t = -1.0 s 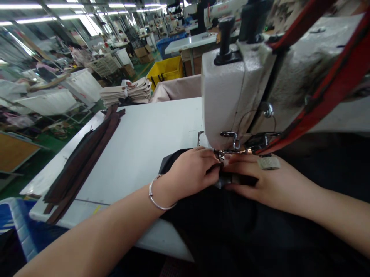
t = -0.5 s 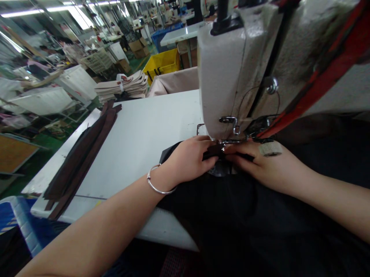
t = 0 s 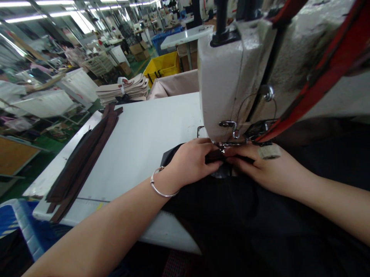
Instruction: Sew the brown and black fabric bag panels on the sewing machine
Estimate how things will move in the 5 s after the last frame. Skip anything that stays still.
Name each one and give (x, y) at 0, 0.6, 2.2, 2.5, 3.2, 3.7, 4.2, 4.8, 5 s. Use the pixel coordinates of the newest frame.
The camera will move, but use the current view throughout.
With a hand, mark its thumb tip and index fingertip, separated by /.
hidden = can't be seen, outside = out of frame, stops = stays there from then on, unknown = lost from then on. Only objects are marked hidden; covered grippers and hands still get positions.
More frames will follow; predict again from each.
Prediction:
black and brown fabric bag panel: (260, 206) (262, 205) (256, 209) (255, 207) (255, 208) (257, 212) (251, 206) stops
left hand: (219, 162)/(219, 154) (220, 161)/(222, 154) (210, 171)/(216, 162) (209, 166)/(209, 163) unknown
right hand: (233, 158)/(222, 153) (233, 158)/(222, 154) (238, 168)/(223, 174) (233, 167)/(220, 174) (249, 172)/(218, 168) (246, 175)/(218, 170) (248, 175)/(221, 172) (252, 176)/(221, 171) (247, 176)/(219, 170)

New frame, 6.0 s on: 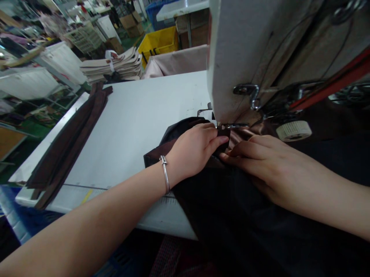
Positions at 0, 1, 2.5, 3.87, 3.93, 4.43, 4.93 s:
black and brown fabric bag panel: (257, 203) (259, 198) (257, 193) (294, 183) (296, 186) (258, 193) (259, 184)
left hand: (229, 138)/(215, 151) (221, 158)/(229, 156) (219, 153)/(225, 151) (212, 141)/(215, 138) (211, 145)/(211, 142) (213, 146)/(214, 144) (218, 147)/(223, 144)
right hand: (247, 167)/(222, 158) (247, 166)/(228, 164) (244, 158)/(225, 152) (325, 145)/(278, 149) (324, 151)/(275, 146) (256, 167)/(242, 155) (239, 145)/(234, 135)

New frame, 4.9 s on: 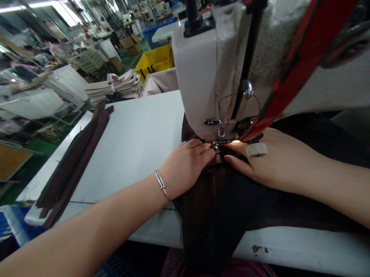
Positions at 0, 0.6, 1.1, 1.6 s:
black and brown fabric bag panel: (249, 192) (244, 198) (240, 201) (238, 204)
left hand: (210, 158)/(215, 155) (205, 153)/(211, 152) (201, 148)/(206, 150) (208, 159)/(212, 157)
right hand: (227, 156)/(224, 147) (239, 171)/(219, 167) (238, 176)/(215, 166) (236, 176)/(218, 166)

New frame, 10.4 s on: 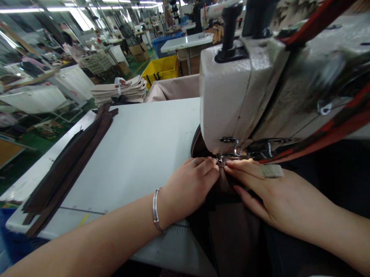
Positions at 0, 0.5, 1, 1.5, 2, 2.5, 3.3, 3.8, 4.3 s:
black and brown fabric bag panel: (253, 217) (253, 213) (252, 210) (249, 208) (239, 177) (237, 170) (236, 168) (233, 169) (235, 166)
left hand: (216, 179)/(220, 172) (217, 174)/(219, 170) (213, 171)/(219, 166) (209, 168)/(217, 164) (188, 170)/(187, 171) (196, 183)/(206, 177) (210, 186)/(222, 177) (212, 186)/(218, 180) (221, 201)/(231, 184)
right hand: (240, 185)/(226, 168) (239, 182)/(226, 167) (238, 179)/(225, 163) (239, 177)/(226, 163) outside/(222, 198) (249, 190)/(234, 172) (236, 199)/(223, 191) (239, 197)/(227, 193) (238, 197)/(230, 189)

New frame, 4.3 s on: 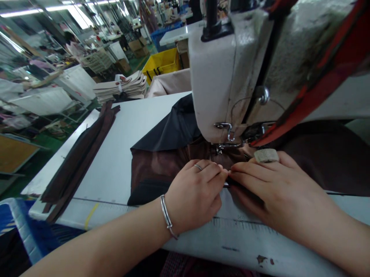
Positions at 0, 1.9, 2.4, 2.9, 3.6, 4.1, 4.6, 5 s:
black and brown fabric bag panel: (234, 156) (270, 161) (288, 180) (248, 165) (217, 161) (223, 178) (220, 182) (230, 195)
left hand: (221, 190)/(230, 174) outside/(330, 222) outside outside outside outside (258, 274)/(256, 261) outside/(287, 214)

